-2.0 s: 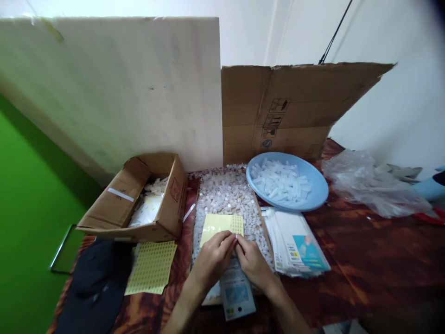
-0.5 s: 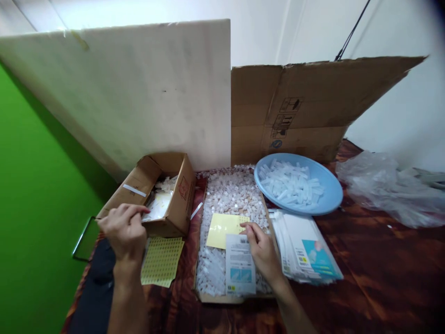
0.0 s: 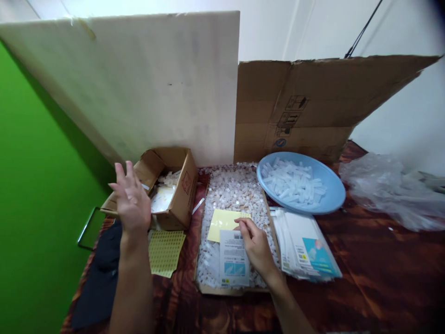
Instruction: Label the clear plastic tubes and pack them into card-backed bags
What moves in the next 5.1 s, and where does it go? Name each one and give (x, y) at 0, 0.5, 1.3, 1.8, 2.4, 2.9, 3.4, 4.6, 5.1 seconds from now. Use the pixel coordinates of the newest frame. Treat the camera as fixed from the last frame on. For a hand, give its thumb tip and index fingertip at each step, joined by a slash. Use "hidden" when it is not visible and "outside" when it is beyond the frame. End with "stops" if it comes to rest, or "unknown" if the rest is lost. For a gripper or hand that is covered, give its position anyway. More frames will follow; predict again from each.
card-backed clear bag: (234, 259) (233, 231) (233, 225) (240, 261) (238, 262) (243, 267) (247, 252) outside hidden
white peel-off strip: (167, 223) (175, 238) stops
left hand: (113, 183)/(120, 161) (232, 243)/(226, 221) (221, 236)/(221, 238) (228, 283)/(228, 286) (230, 283)/(229, 294) (232, 288)/(231, 299) (227, 269)/(222, 261) (242, 255)/(257, 271) (246, 270)/(254, 263)
right hand: (241, 223)/(234, 222) (244, 225)/(230, 216) (245, 239)/(244, 242) (254, 287)/(256, 294) (252, 281)/(255, 294) (252, 277)/(253, 278) (256, 269)/(253, 276) (349, 267)/(316, 272) (292, 193)/(293, 196)

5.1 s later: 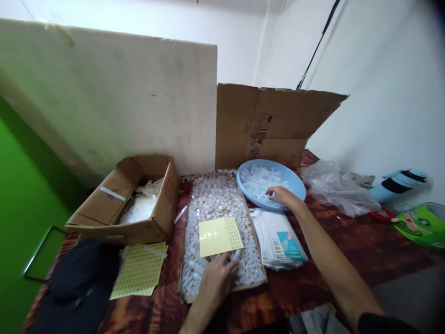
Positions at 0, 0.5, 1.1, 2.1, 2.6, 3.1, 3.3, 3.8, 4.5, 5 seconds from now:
partly used yellow sticker sheet: (220, 236) (220, 236) (220, 236) (220, 236) (220, 236) (220, 236) (220, 236) (220, 236) (220, 236) (220, 221)
clear plastic tube: (270, 195) (277, 191) (245, 246) (228, 245) (246, 239) (233, 241) (226, 242) (223, 243) (220, 252) (245, 231)
clear plastic tube: (236, 256) (223, 254) (232, 250) hidden hidden hidden hidden hidden hidden (228, 257)
left hand: (231, 273)/(239, 265) (220, 262)/(227, 245) (232, 253)/(237, 257) (223, 243)/(224, 245) (223, 253)/(228, 254) (222, 237)/(219, 233) (223, 242)/(220, 237) (220, 244)/(219, 237) (201, 231)/(201, 237) (226, 225)/(221, 215)
right hand: (268, 195)/(268, 197) (272, 196)/(270, 185) (248, 242)/(245, 241) (231, 243)/(230, 247) (241, 238)/(237, 236) (233, 242)/(233, 241) (228, 243)/(227, 244) (232, 239)/(230, 245) (217, 256)/(216, 252) (244, 234)/(244, 230)

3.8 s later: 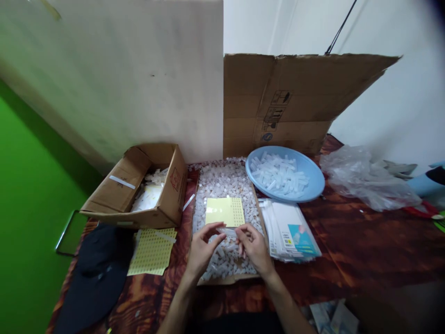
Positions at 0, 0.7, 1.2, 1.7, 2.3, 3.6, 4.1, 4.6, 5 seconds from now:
partly used yellow sticker sheet: (225, 212) (225, 212) (225, 212) (230, 220) (230, 238) (235, 242) (232, 238) stops
clear plastic tube: (229, 233) (226, 241) (252, 223) (258, 226) (251, 233) (254, 238) (250, 236) stops
left hand: (226, 235)/(224, 227) (205, 221)/(206, 227) (232, 215)/(227, 204) (224, 225)/(226, 214) (229, 232)/(233, 229) (231, 235)/(234, 234) (228, 233)/(231, 234) stops
right hand: (238, 229)/(236, 235) (223, 246)/(222, 241) (251, 225)/(251, 221) (244, 222)/(245, 218) (233, 231)/(232, 231) (235, 235)/(233, 239) (232, 234)/(230, 235) stops

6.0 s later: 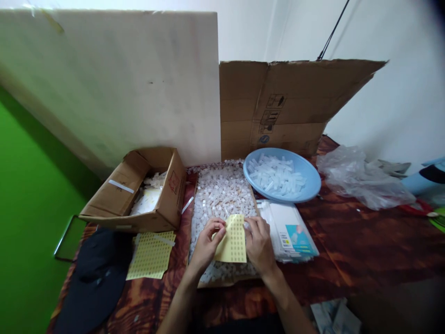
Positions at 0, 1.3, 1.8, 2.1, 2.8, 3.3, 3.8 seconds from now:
card-backed clear bag: (293, 230) (293, 230) (292, 227) (256, 227) (215, 252) (202, 239) (212, 250)
partly used yellow sticker sheet: (228, 239) (207, 269) stops
clear plastic tube: (247, 225) (235, 233) (286, 242) (276, 226) (237, 217) (236, 241) (230, 215)
clear plastic tube: hidden hidden hidden hidden hidden (240, 248) (249, 211)
left hand: (224, 228)/(225, 233) (234, 232)/(231, 228) (278, 221)/(270, 228) (245, 218)/(245, 227) (208, 235)/(208, 248) (200, 236)/(195, 239) (207, 243)/(207, 238)
right hand: (247, 225)/(242, 219) (237, 234)/(229, 232) (286, 240)/(285, 256) (276, 230)/(270, 222) (236, 226)/(230, 223) (239, 244)/(233, 244) (249, 214)/(257, 202)

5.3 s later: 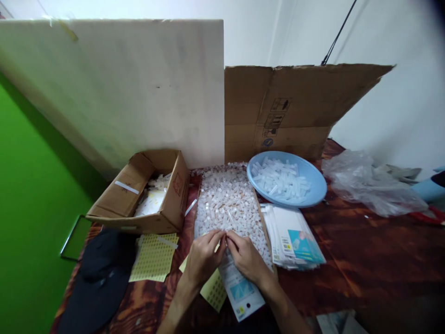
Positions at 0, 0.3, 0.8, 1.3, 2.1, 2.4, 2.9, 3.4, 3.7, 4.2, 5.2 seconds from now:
card-backed clear bag: (239, 285) (241, 274) (247, 276) (219, 257) (229, 226) (229, 225) (227, 222) (235, 227) (238, 229) (230, 228) (235, 243)
white peel-off strip: (226, 235) (181, 208) hidden hidden hidden hidden hidden hidden hidden hidden hidden
left hand: (223, 239)/(228, 234) (176, 201)/(178, 199) (125, 211)/(128, 201) (208, 240)/(214, 230) (217, 244)/(217, 246) (222, 250)/(219, 255) (222, 248)/(219, 255) (223, 249)/(220, 255) (223, 250)/(218, 256) (232, 247)/(214, 231) (232, 257)/(224, 264)
right hand: (228, 239)/(220, 244) (237, 230)/(230, 231) (245, 229)/(240, 232) (238, 241)/(233, 225) (244, 240)/(243, 244) (246, 246)/(248, 250) (245, 237)/(250, 246) (248, 233)/(240, 230) (246, 240)/(237, 237) (237, 241)/(243, 254) (243, 252)/(240, 240)

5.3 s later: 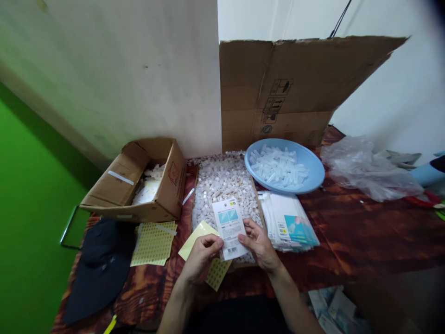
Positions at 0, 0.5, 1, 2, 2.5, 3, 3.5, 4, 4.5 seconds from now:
card-backed clear bag: (231, 229) (227, 221) (303, 242) hidden hidden hidden hidden hidden hidden
white peel-off strip: (188, 196) (188, 196) (188, 196) (188, 196) (192, 193) (192, 192) (193, 192) (130, 195) hidden
clear plastic tube: hidden hidden hidden (195, 219) (198, 222) (220, 206) (229, 244) (239, 241) (241, 232)
left hand: (224, 241)/(221, 250) (229, 240)/(222, 234) (217, 242)/(216, 249) (161, 242)/(166, 236) (191, 200)/(191, 198) (197, 200)/(192, 197) (194, 195)/(192, 198) (113, 197)/(113, 187) (206, 248)/(199, 236)
right hand: (239, 236)/(237, 226) (232, 234)/(239, 233) (281, 235)/(272, 230) (193, 221)/(191, 214) (195, 229)/(190, 225) (213, 210)/(215, 207) (233, 237)/(234, 237) (236, 230)/(238, 225) (237, 220)/(234, 223)

